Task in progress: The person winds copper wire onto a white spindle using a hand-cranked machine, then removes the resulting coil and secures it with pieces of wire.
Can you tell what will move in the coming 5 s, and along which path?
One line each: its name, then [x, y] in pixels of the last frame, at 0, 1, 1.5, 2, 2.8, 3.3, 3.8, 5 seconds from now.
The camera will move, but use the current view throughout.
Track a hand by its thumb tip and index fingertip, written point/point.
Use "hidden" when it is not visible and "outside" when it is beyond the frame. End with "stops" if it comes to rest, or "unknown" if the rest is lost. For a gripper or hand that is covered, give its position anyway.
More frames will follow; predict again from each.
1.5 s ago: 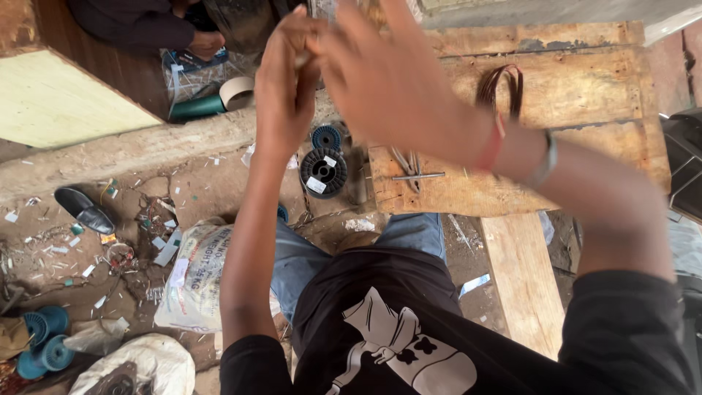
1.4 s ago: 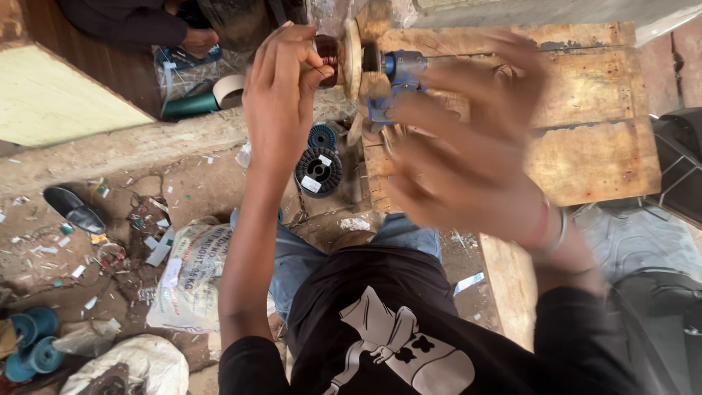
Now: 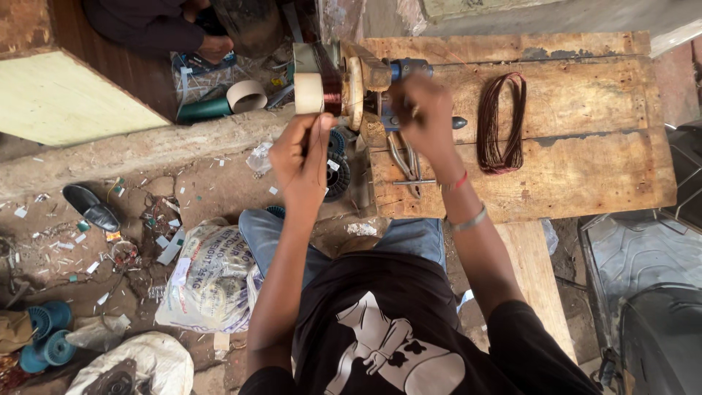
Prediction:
copper wire coil: [331, 92] [337, 76] [336, 77] [332, 82] [326, 44] [316, 55] [292, 76] [348, 204]
wooden winding arm with white spindle: [353, 92] [360, 64] [360, 73] [356, 76] [368, 30] [360, 38] [352, 61] [352, 61]
left hand: [323, 123]/[329, 124] [342, 31]/[346, 42] [332, 89]/[323, 76] [321, 76]/[320, 67] outside/[330, 1] outside/[313, 2] [274, 7]/outside [338, 201]/[340, 195]
right hand: [393, 98]/[391, 104] [370, 130]/[369, 128] [422, 118]/[428, 102] [556, 183]/[537, 187] [464, 174]/[464, 159] [325, 110]/[303, 110] [305, 112]/[297, 111] [365, 202]/[351, 192]

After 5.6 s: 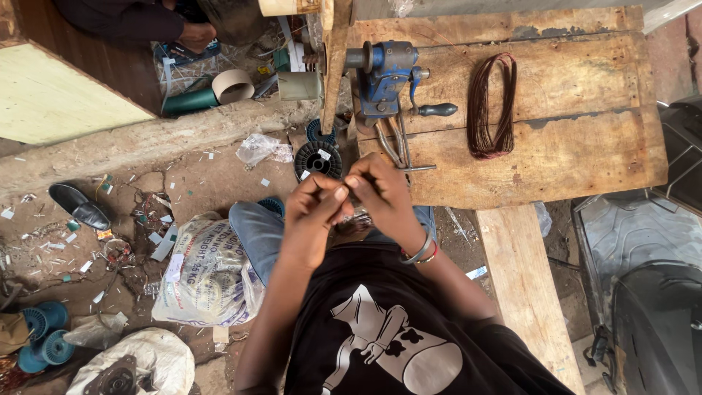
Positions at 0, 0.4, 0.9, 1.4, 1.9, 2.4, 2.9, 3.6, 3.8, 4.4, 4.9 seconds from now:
copper wire coil: [351, 217] [345, 194] [350, 198] [355, 207] [358, 203] [362, 214] [298, 201] [368, 232] [351, 212] [347, 224] [339, 208]
left hand: [342, 192]/[343, 189] [330, 182]/[341, 172] [343, 184]/[347, 177] [344, 196]/[346, 191] [346, 197]/[347, 192] [345, 210]/[346, 207] [234, 178]/[226, 171] [345, 234]/[342, 218] [318, 218]/[331, 197] [335, 179]/[337, 187] [343, 195]/[361, 193]
right hand: [354, 179]/[358, 181] [362, 178]/[350, 165] [354, 180]/[359, 181] [355, 192]/[360, 183] [361, 193]/[362, 199] [340, 226]/[336, 219] [347, 230]/[349, 236] [421, 246]/[425, 255] [406, 231]/[381, 236] [349, 225]/[351, 220] [347, 164]/[339, 157]

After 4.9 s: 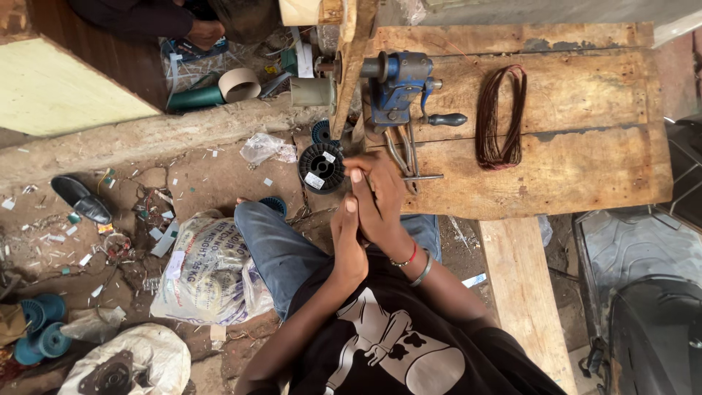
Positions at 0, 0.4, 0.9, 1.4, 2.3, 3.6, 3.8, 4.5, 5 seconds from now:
copper wire coil: [346, 217] [339, 204] [343, 195] [347, 230] hidden hidden hidden hidden hidden
left hand: [350, 202]/[368, 201] [322, 179]/[335, 173] [306, 184]/[355, 157] [338, 185]/[370, 174] [324, 170]/[361, 169] [384, 196]/[374, 208] [363, 176]/[366, 187] [388, 204]/[383, 179] [282, 193]/[288, 201]
right hand: [357, 173]/[349, 166] [345, 209]/[336, 173] [343, 208]/[344, 196] [360, 214]/[348, 210] [345, 237]/[338, 191] [395, 164]/[354, 155] [375, 182]/[351, 163] [391, 178]/[363, 166] [391, 178]/[361, 167]

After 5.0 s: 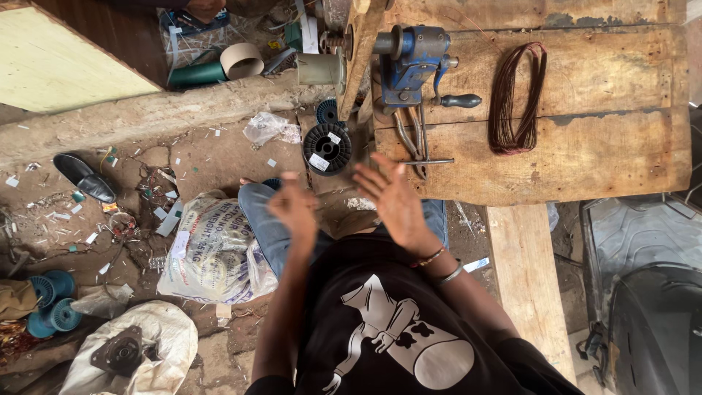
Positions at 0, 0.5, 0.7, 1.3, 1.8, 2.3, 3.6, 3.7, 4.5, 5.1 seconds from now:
wooden winding arm with white spindle: [360, 44] [360, 44] [360, 44] [366, 59] [352, 62] [354, 77] [352, 68] [347, 49] [346, 61] [344, 57]
blue winder's crank handle: [461, 101] [461, 101] [461, 101] [461, 101] [462, 108] [464, 115] outside outside [456, 70] [464, 122]
left hand: [288, 183]/[294, 192] [235, 106]/[237, 102] [264, 27]/[258, 14] [334, 68]/[343, 72] [311, 138]/[323, 146] [324, 177]/[335, 193] stops
right hand: [402, 171]/[370, 158] [457, 185]/[431, 181] [452, 181]/[428, 177] [444, 119]/[444, 114] [435, 94]/[436, 93] [436, 100]/[442, 114] outside outside [444, 87]/[437, 49] [450, 123]/[446, 113]

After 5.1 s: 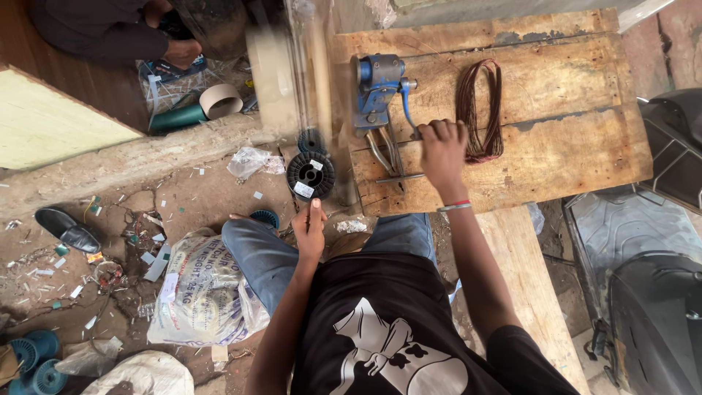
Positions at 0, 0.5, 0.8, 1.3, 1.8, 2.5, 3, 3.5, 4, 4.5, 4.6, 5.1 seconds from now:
blue winder's crank handle: [439, 132] [471, 96] [462, 42] [431, 36] [420, 104] [462, 112] [446, 22] [422, 75] [432, 134] [469, 80] [466, 59] [426, 33]
copper wire coil: [289, 74] [290, 71] [293, 85] [297, 106] [293, 98] [297, 81] [295, 88] [291, 73] [300, 93] [290, 83] [285, 67] [294, 95]
right hand: [426, 134]/[421, 125] [460, 93]/[453, 84] [460, 40]/[451, 30] [423, 30]/[418, 22] [413, 104]/[407, 99] [453, 105]/[447, 100] [438, 25]/[432, 16] [412, 84]/[418, 65] [421, 132]/[418, 132] [464, 77]/[453, 68] [461, 57]/[451, 48] [419, 37]/[417, 23]

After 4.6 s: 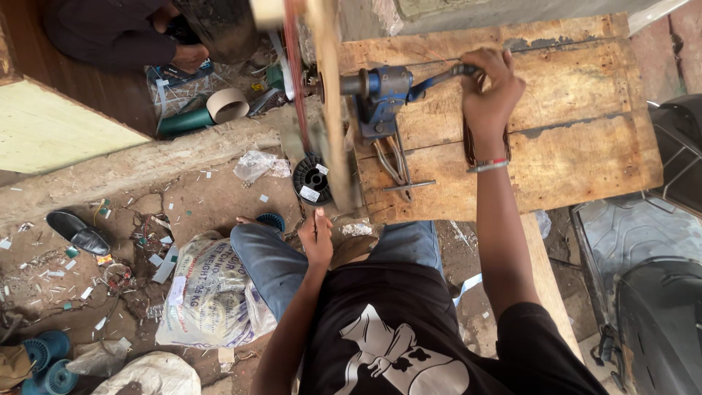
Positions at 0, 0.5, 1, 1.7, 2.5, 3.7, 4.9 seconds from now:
wooden winding arm with white spindle: [329, 88] [336, 94] [340, 95] [333, 94] [337, 91] [344, 97] [340, 91]
blue winder's crank handle: [476, 69] [436, 42] [429, 114] [480, 103] [429, 64] [475, 58] [450, 142]
copper wire coil: [296, 77] [304, 104] [307, 90] [298, 94] [303, 85] [307, 97] [306, 86]
right hand: [472, 68]/[461, 59] [429, 45]/[427, 32] [420, 114]/[419, 111] [468, 94]/[462, 90] [422, 62]/[417, 55] [474, 58]/[464, 48] [439, 145]/[438, 135]

